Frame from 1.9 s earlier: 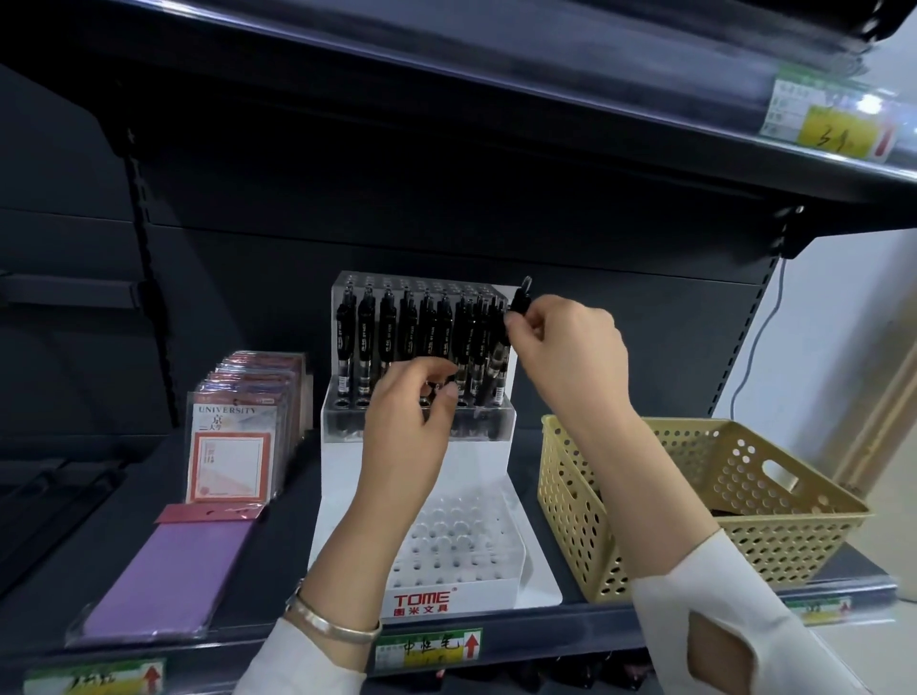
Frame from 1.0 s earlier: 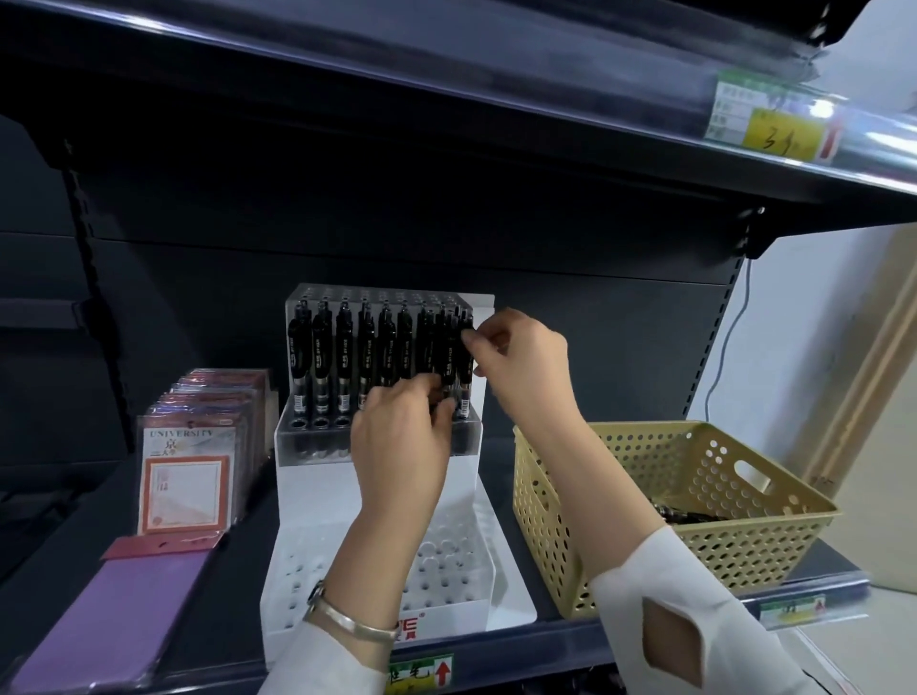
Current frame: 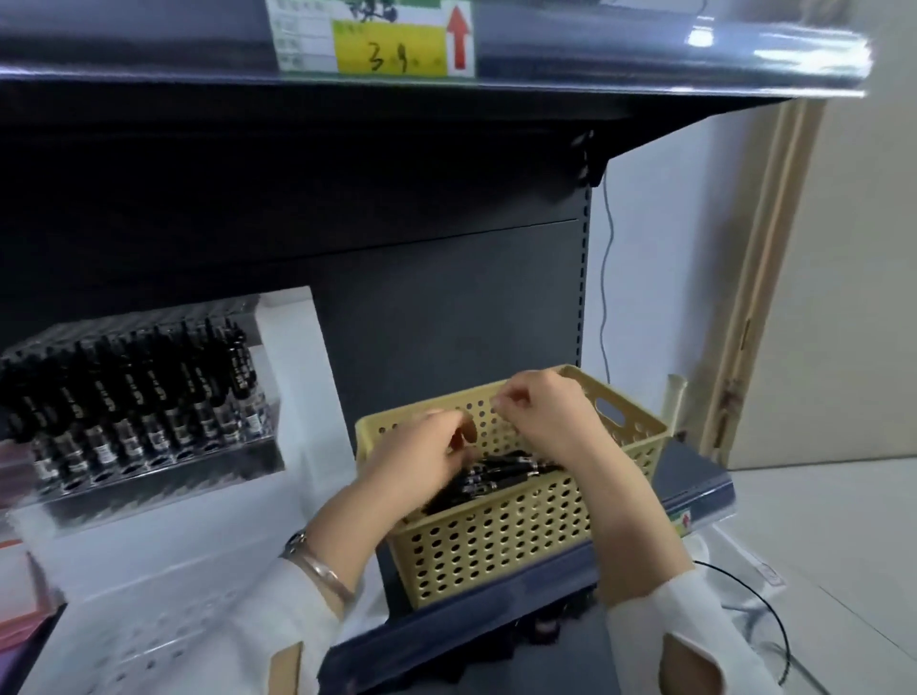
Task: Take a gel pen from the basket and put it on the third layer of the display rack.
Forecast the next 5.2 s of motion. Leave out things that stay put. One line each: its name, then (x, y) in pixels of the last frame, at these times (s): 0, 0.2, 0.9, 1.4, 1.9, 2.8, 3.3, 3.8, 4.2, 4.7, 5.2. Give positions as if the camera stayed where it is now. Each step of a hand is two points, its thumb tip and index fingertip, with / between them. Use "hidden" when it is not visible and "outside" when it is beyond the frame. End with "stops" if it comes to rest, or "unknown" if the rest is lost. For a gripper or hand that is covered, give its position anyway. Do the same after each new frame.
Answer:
black gel pen: hidden hidden hidden (556, 436) (565, 437) (470, 369) (488, 337) (429, 341) (365, 373) (187, 419) (154, 385)
black gel pen: hidden hidden hidden hidden hidden (438, 282) (408, 312) (399, 325) (343, 346) (140, 394) (71, 393)
black gel pen: hidden hidden hidden hidden hidden (421, 287) (396, 316) (384, 328) (322, 347) (107, 399) (44, 411)
left hand: (481, 445)/(476, 435) (496, 449)/(498, 437) (550, 467)/(526, 448) (538, 446)/(529, 443) (558, 470)/(544, 460) (452, 295)/(466, 298) (426, 322)/(433, 330) (429, 337)/(437, 340) (383, 372)/(361, 373) (190, 414)/(163, 433) (93, 416)/(82, 444)
right hand: (500, 394)/(494, 407) (526, 384)/(514, 395) (578, 399)/(566, 417) (583, 389)/(575, 393) (578, 387)/(573, 392) (456, 404)/(456, 409) (502, 356)/(487, 377) (429, 368)/(420, 396) (377, 321)/(368, 321) (192, 334)/(195, 346) (121, 310)/(135, 309)

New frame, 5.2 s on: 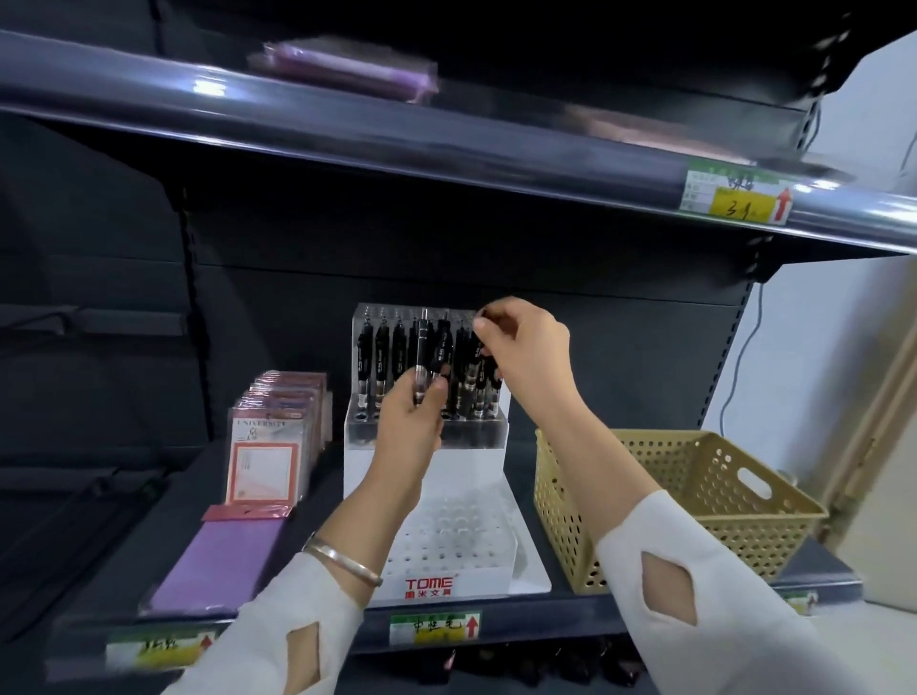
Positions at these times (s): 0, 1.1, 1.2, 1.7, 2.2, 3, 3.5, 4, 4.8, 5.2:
black gel pen: (438, 358) (448, 366) (450, 358) (411, 370) (332, 381) (258, 385) (400, 373) (457, 372) (450, 376) (448, 380)
black gel pen: (421, 365) (422, 369) (420, 370) (379, 378) (310, 386) (240, 369) (358, 367) (413, 368) (419, 370) (423, 371)
left hand: (441, 375)/(442, 392) (443, 383)/(448, 391) (442, 380)/(446, 392) (403, 391)/(411, 391) (326, 406)/(335, 397) (235, 379)/(265, 393) (364, 376)/(366, 381) (411, 378)/(409, 351) (414, 391)/(418, 369) (417, 392)/(416, 367)
right hand: (480, 314)/(476, 313) (458, 333)/(466, 335) (467, 314)/(470, 315) (423, 321)/(417, 325) (336, 341)/(341, 343) (260, 329)/(264, 338) (422, 302)/(420, 305) (467, 303)/(463, 301) (449, 334)/(451, 334) (453, 314)/(449, 309)

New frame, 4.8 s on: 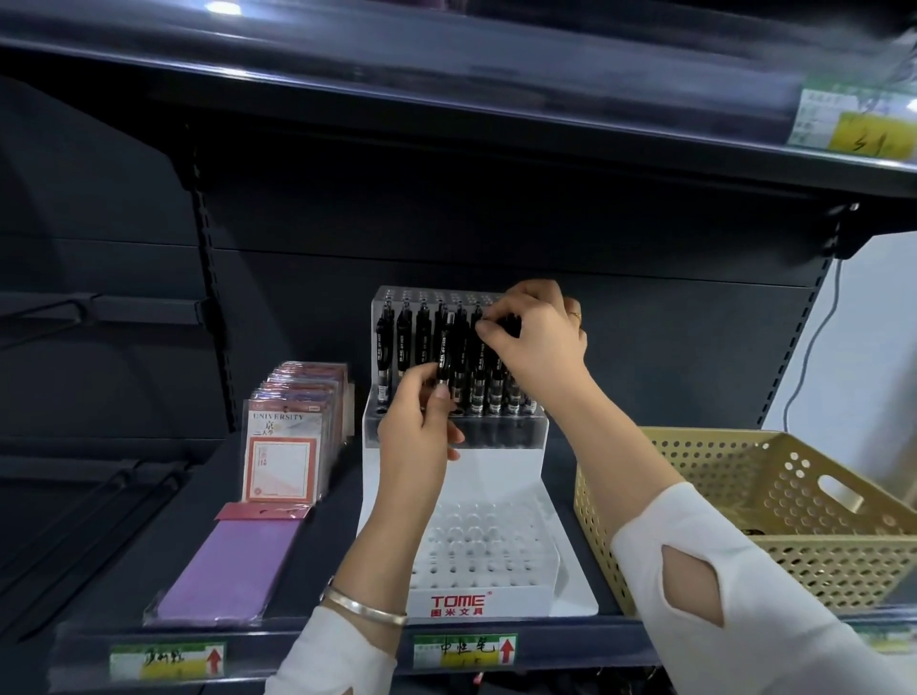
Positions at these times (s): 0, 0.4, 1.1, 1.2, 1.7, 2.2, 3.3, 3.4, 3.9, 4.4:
black gel pen: (446, 358) (450, 360) (470, 353) (466, 364) (459, 369) hidden hidden hidden hidden hidden
bunch of black gel pens: hidden hidden hidden hidden hidden hidden hidden hidden (713, 515) (718, 468)
left hand: (439, 382)/(444, 358) (443, 384)/(442, 355) (424, 384)/(434, 345) (427, 387)/(436, 347) (437, 401)/(446, 364) (489, 403)/(495, 373) (690, 515)/(683, 493) (701, 520)/(688, 496) (723, 533)/(687, 500) (717, 483)/(704, 473)
right hand: (479, 317)/(482, 318) (484, 293)/(480, 288) (486, 271)/(478, 273) (472, 289)/(467, 289) (453, 321)/(464, 310) (533, 330)/(532, 317) (779, 466)/(750, 451) (781, 472)/(755, 459) (822, 480)/(796, 463) (817, 469)/(792, 455)

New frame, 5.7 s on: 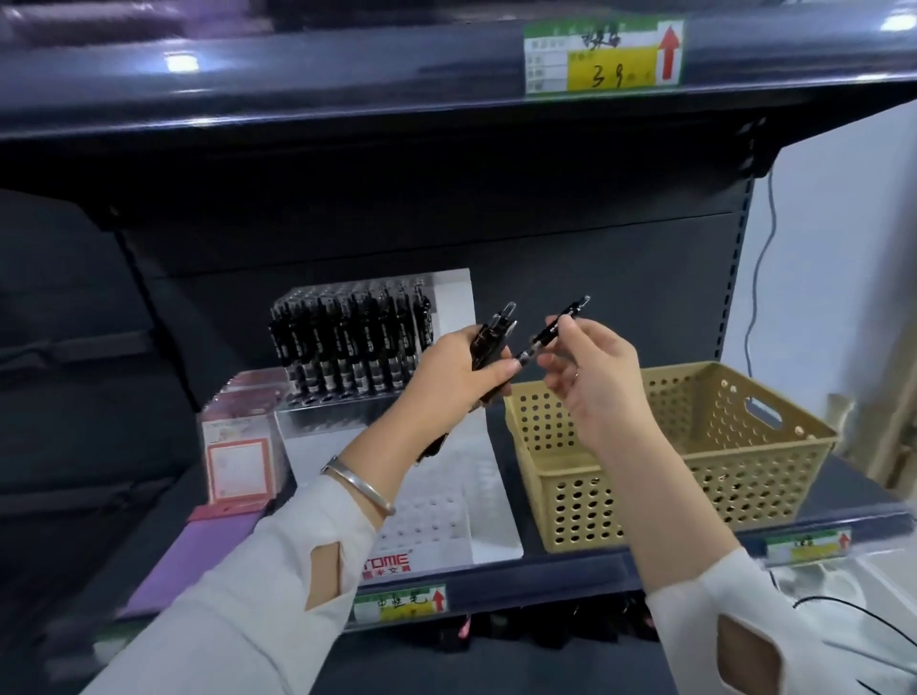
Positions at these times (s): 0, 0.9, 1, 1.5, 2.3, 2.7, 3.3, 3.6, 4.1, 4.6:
bunch of black gel pens: (480, 355) (277, 352) (280, 352) (287, 374) (298, 368) (293, 371) (240, 404) (186, 406) (222, 379) (227, 371)
black gel pen: (539, 342) (338, 329) (332, 347) (335, 355) (334, 353) (334, 354) hidden hidden hidden hidden
black gel pen: hidden hidden hidden hidden hidden hidden (322, 360) (283, 377) (293, 418) (308, 313)
left hand: (518, 359)/(512, 359) (300, 350)/(289, 365) (303, 353)/(294, 368) (298, 358)/(300, 349) (310, 349)/(306, 339) (307, 352)/(308, 347) (275, 391)/(276, 397) (213, 362)/(202, 366) (251, 353)/(251, 337) (254, 354)/(244, 375)
right hand: (558, 318)/(542, 325) (332, 285)/(331, 279) (312, 297)/(320, 288) (318, 315)/(338, 300) (317, 313)/(331, 311) (322, 305)/(336, 297) (360, 294)/(346, 310) (329, 374)/(317, 372) (266, 390)/(286, 397) (303, 275)/(310, 267)

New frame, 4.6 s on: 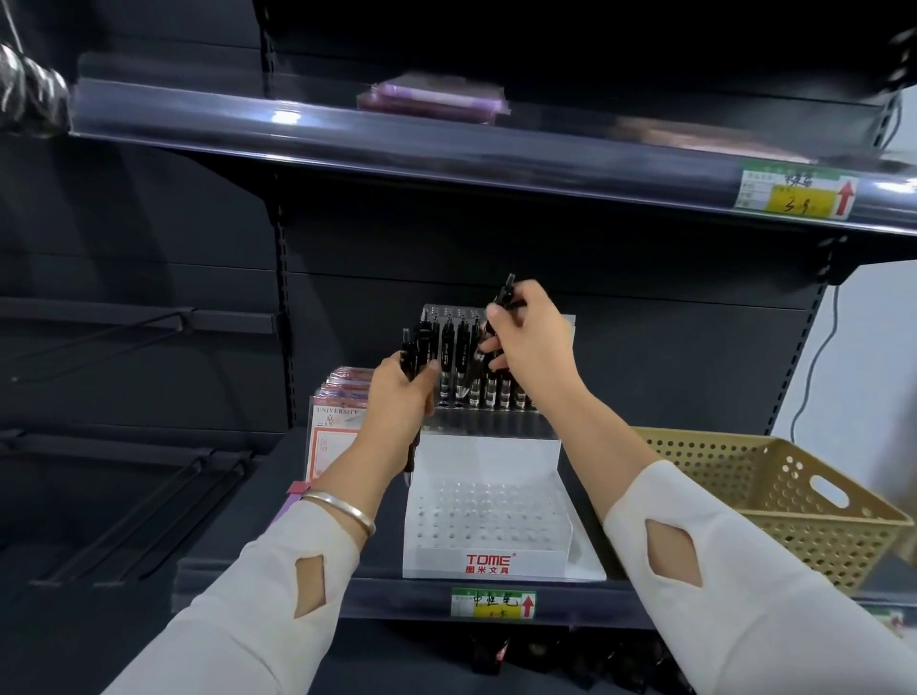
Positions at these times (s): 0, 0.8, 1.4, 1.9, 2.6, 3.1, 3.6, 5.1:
bunch of black gel pens: (414, 367) (421, 369) (426, 378) (425, 381) (416, 382) (414, 399) hidden hidden
black gel pen: (489, 332) (462, 364) (462, 363) (468, 368) (459, 367) hidden hidden hidden
black gel pen: hidden hidden hidden hidden hidden (444, 396) (445, 366) hidden
black gel pen: hidden hidden hidden hidden hidden hidden (383, 419) (435, 352)
left hand: (433, 357)/(432, 372) (438, 356)/(433, 350) (441, 363)/(436, 356) (440, 368)/(433, 362) (434, 370)/(432, 357) (441, 365)/(452, 356) (408, 364)/(412, 393) (391, 369)/(402, 363)
right hand: (495, 302)/(498, 296) (444, 336)/(470, 335) (457, 323)/(469, 326) (464, 337)/(478, 334) (451, 322)/(465, 330) (446, 325)/(444, 328) (452, 311)/(453, 310) (438, 288)/(437, 294)

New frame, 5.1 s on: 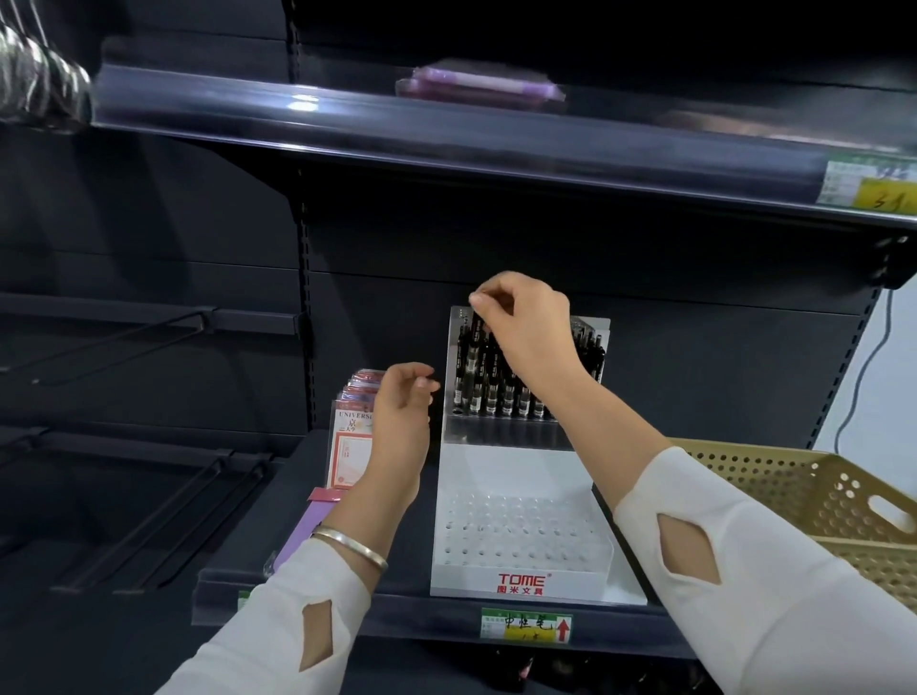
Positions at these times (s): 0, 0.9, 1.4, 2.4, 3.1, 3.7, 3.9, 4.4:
handful of black gel pens: hidden hidden hidden hidden hidden (772, 545) (772, 545) (808, 552)
left hand: (421, 375)/(434, 369) (462, 388)/(455, 388) (461, 384)/(454, 390) (713, 468)/(712, 459) (744, 518)/(727, 505) (764, 542)/(745, 514) (790, 529)/(769, 508) (817, 570)/(780, 524)
right hand: (474, 290)/(472, 296) (462, 322)/(475, 329) (458, 329)/(473, 336) (719, 424)/(707, 415) (794, 477)/(771, 482) (841, 509)/(814, 510) (860, 510)/(826, 502) (893, 532)/(857, 528)

